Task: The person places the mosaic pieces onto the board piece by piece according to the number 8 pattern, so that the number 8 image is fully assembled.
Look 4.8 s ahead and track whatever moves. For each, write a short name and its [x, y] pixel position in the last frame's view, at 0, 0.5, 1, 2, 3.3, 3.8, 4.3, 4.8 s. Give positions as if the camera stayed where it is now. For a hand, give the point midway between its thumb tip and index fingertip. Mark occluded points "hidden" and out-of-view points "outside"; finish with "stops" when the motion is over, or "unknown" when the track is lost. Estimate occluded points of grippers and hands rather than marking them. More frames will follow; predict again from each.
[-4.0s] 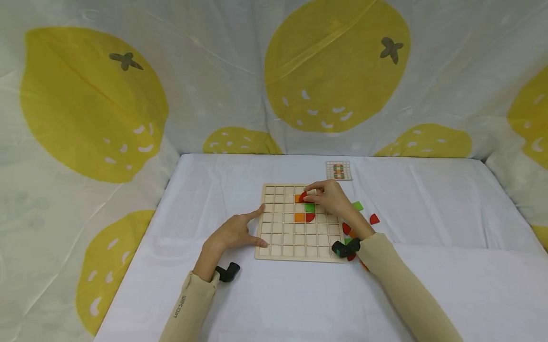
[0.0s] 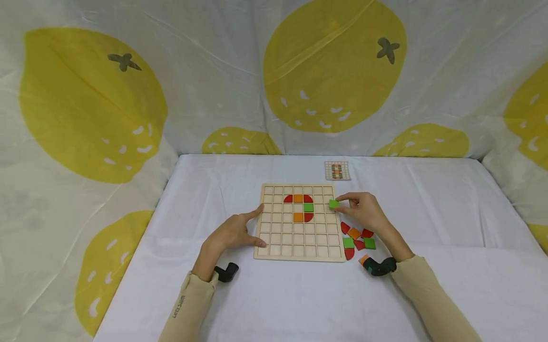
green square tile: [334, 204] [301, 206] [292, 208] stops
right hand: [327, 206] [293, 207] [284, 209] [284, 206] [364, 218] stops

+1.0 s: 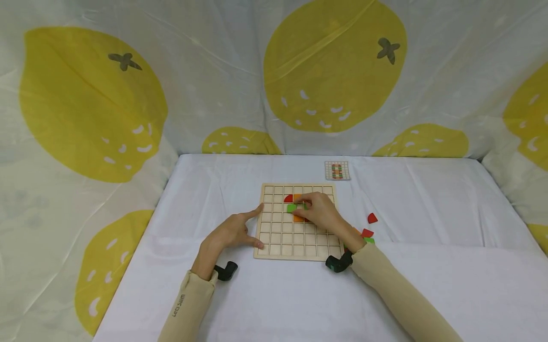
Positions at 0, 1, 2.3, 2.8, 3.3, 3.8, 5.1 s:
red quarter-circle tile: [372, 219] [372, 219] [372, 218] [371, 218] [369, 220] [367, 218] [309, 218]
right hand: [284, 208] [285, 206] [364, 218] [364, 220] [363, 221] [363, 221] [302, 219]

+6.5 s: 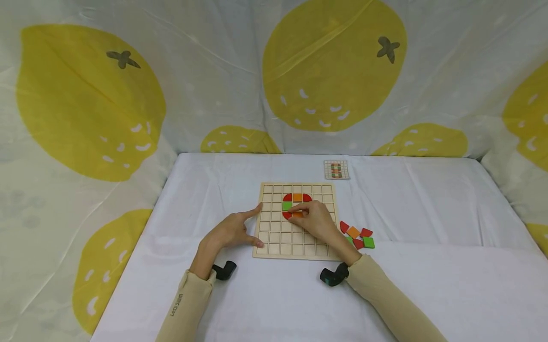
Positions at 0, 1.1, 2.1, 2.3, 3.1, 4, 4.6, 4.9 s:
red quarter-circle tile: [366, 233] [366, 233] [361, 223] [362, 223] [361, 217] [357, 215] [322, 222] [311, 226]
right hand: [280, 216] [352, 217] [357, 223] [354, 225] [353, 219] [352, 219] [315, 225] [304, 230]

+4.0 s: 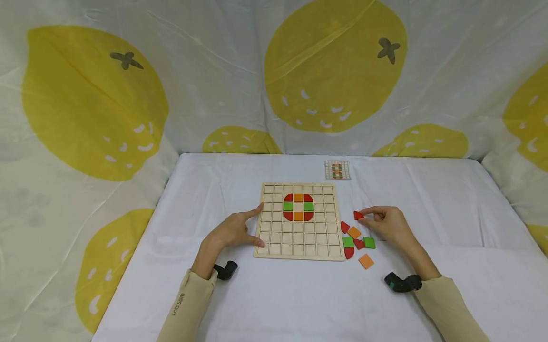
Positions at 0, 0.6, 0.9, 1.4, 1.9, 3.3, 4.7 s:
red quarter-circle tile: [358, 216] [323, 222] [312, 226] stops
right hand: [353, 219] [315, 225] [305, 230] [303, 229] [300, 229] [350, 235] [345, 228]

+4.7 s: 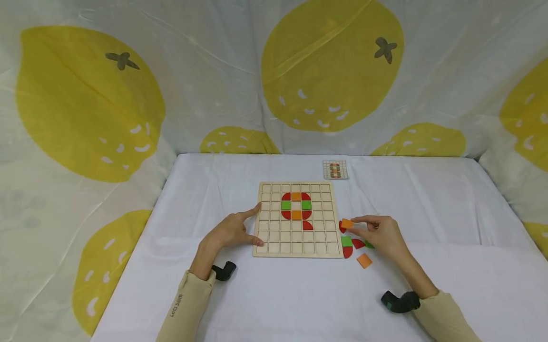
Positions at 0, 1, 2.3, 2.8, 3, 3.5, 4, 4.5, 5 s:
orange square tile: [347, 223] [301, 224] stops
red quarter-circle tile: [342, 227] [342, 227] [342, 227] [342, 227] [343, 226] [343, 224] [346, 225] [344, 218] [306, 221]
right hand: [343, 227] [294, 227] [297, 224] [336, 227] [338, 230] [334, 227] [342, 227] [339, 221] [300, 222]

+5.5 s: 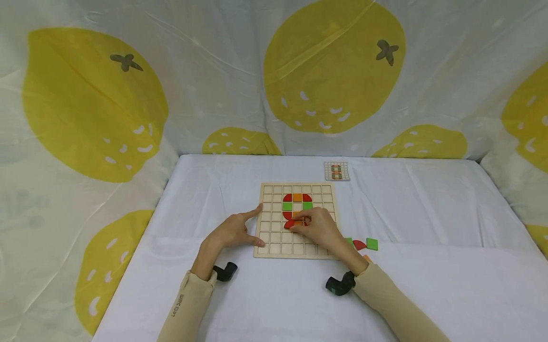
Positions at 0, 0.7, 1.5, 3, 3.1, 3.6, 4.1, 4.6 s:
green square tile: [372, 244] [372, 244] [372, 244] [371, 240] [372, 240] [359, 232] [321, 235] [312, 236]
right hand: [282, 225] [279, 227] [288, 225] [366, 244] [366, 243] [354, 236] [316, 238] [307, 239]

